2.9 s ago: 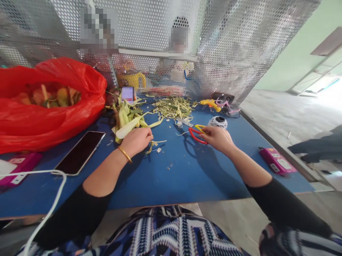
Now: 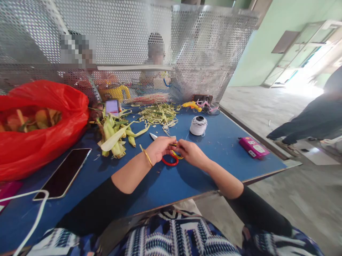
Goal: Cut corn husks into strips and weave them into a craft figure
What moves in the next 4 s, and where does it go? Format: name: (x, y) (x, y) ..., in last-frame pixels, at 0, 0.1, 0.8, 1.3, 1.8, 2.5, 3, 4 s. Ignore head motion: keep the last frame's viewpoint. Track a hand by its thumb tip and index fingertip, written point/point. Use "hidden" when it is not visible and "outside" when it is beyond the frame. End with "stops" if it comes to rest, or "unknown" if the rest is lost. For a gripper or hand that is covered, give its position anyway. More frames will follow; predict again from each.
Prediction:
scissors with red and yellow handles: (168, 154) (168, 154) (168, 154) (168, 154) (168, 154) (164, 153) (201, 157) (193, 153)
woven corn husk figure: (173, 145) (169, 146) (165, 147) (172, 148) (157, 146) (145, 159) (145, 159) hidden
spool of white thread: (198, 126) (198, 126) (198, 126) (198, 126) (188, 132) (205, 128) stops
length of white thread: hidden hidden hidden hidden hidden (177, 130) (174, 133) (171, 139)
left hand: (175, 139)/(177, 142) (173, 137)/(175, 140) (168, 139)/(171, 141) (172, 143)/(175, 145) (161, 138)/(161, 140) (156, 133)/(156, 135) (157, 133)/(157, 135) (168, 139)/(168, 141)
right hand: (178, 147)/(178, 150) (184, 140)/(181, 142) (186, 133)/(183, 134) (173, 163)/(172, 166) (182, 128)/(191, 125) (173, 156)/(169, 151) (197, 158)/(197, 157) (193, 154)/(194, 150)

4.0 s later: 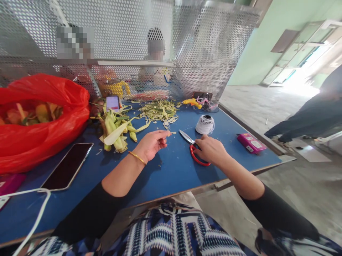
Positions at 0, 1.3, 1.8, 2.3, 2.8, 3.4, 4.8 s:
scissors with red and yellow handles: (194, 146) (193, 140) stops
woven corn husk figure: hidden hidden (145, 152) (159, 135) (158, 137) (160, 138) (160, 141)
length of white thread: (173, 133) (175, 148) (172, 148) (170, 146) stops
left hand: (170, 133)/(170, 135) (169, 140)/(174, 134) (148, 150)/(146, 153) (163, 133)/(162, 136) (159, 137)/(162, 141) (160, 139)/(165, 141) (162, 146)/(163, 150)
right hand: (194, 148)/(194, 145) (180, 131)/(182, 132) (171, 139)/(172, 140) (167, 121)/(166, 124) (162, 136)/(159, 138) (162, 137)/(163, 138) (159, 140)/(160, 140)

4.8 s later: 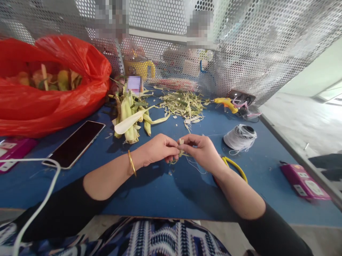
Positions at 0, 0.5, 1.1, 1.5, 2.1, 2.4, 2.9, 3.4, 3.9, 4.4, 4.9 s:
woven corn husk figure: (180, 148) (182, 143) (181, 145) (181, 145) (177, 146) (177, 145) (178, 146) (179, 145) (177, 144) (177, 142) (178, 144)
left hand: (180, 154)/(180, 160) (187, 139)/(186, 143) (189, 143)/(181, 143) (187, 145)/(179, 142) (184, 144)/(177, 142) (184, 146)/(177, 145) (185, 148)/(177, 146) (185, 144)/(181, 148) (180, 143)/(176, 147) (179, 143)/(178, 145) (182, 146)/(181, 147)
right hand: (178, 145)/(179, 144) (187, 135)/(189, 141) (185, 137)/(186, 142) (186, 138)/(187, 143) (182, 138)/(182, 139) (184, 141)/(180, 146) (186, 144)/(181, 148) (187, 142)/(183, 147) (187, 141)/(179, 144) (184, 141)/(180, 141) (185, 143)/(185, 147)

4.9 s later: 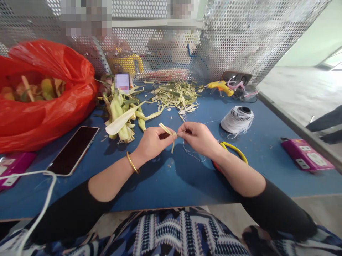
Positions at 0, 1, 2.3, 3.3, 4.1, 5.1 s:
woven corn husk figure: (173, 136) (167, 133) (172, 139) (178, 145) (175, 140) (172, 135)
length of white thread: (191, 153) (192, 152) (185, 143) (183, 141) (179, 140) (180, 139)
left hand: (176, 137)/(176, 139) (171, 130)/(170, 134) (177, 136)/(175, 139) (185, 148)/(180, 150) (177, 141)/(174, 149) (174, 133)/(174, 137)
right hand: (179, 134)/(180, 138) (198, 149)/(195, 154) (184, 141)/(186, 144) (183, 136)/(187, 140) (180, 136)/(179, 140) (175, 144)/(178, 151)

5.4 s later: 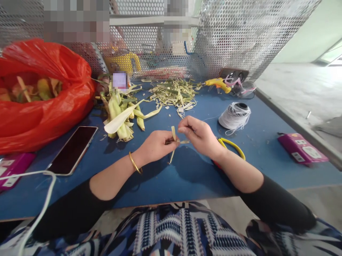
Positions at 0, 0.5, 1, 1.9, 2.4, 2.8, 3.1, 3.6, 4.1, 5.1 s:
woven corn husk figure: (175, 142) (170, 128) (176, 136) (180, 146) (180, 138) (177, 136) (181, 132) (180, 132) (178, 137) (172, 154)
length of white thread: (178, 134) (174, 137) (180, 131) (181, 137) (177, 135) (173, 134) (177, 130) (175, 129) (172, 133) (172, 144)
left hand: (178, 143)/(176, 149) (171, 127)/(171, 130) (179, 137)/(178, 141) (176, 141)/(172, 144) (181, 141)/(176, 139) (172, 129)/(172, 134) (175, 134)/(176, 133) (171, 129)/(173, 132) (171, 128)/(169, 132) (175, 142)/(171, 145)
right hand: (181, 128)/(183, 134) (175, 137)/(179, 142) (180, 127)/(184, 133) (181, 126)/(185, 131) (180, 128)/(182, 134) (182, 126)/(181, 129) (188, 121)/(187, 126) (187, 122)/(188, 128) (182, 126)/(183, 131) (175, 144)/(179, 149)

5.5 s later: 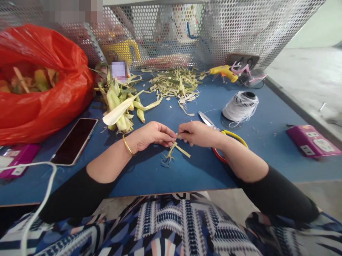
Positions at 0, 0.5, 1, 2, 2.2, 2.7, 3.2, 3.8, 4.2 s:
woven corn husk figure: (174, 144) (174, 146) (174, 145) (174, 141) (173, 142) (172, 140) (172, 139) (172, 137) (170, 133)
left hand: (176, 141)/(176, 137) (177, 141)/(176, 139) (181, 139)/(176, 140) (179, 137)/(172, 133) (177, 137)/(171, 133) (169, 133)/(171, 133) (172, 130)/(171, 131) (173, 129)/(173, 130) (166, 126)/(166, 128)
right hand: (179, 137)/(183, 140) (175, 136)/(179, 139) (180, 128)/(176, 123) (178, 134)/(175, 132) (177, 134)/(173, 128) (178, 133)/(173, 131) (179, 133)/(171, 132) (178, 132)/(177, 133) (186, 134)/(182, 137)

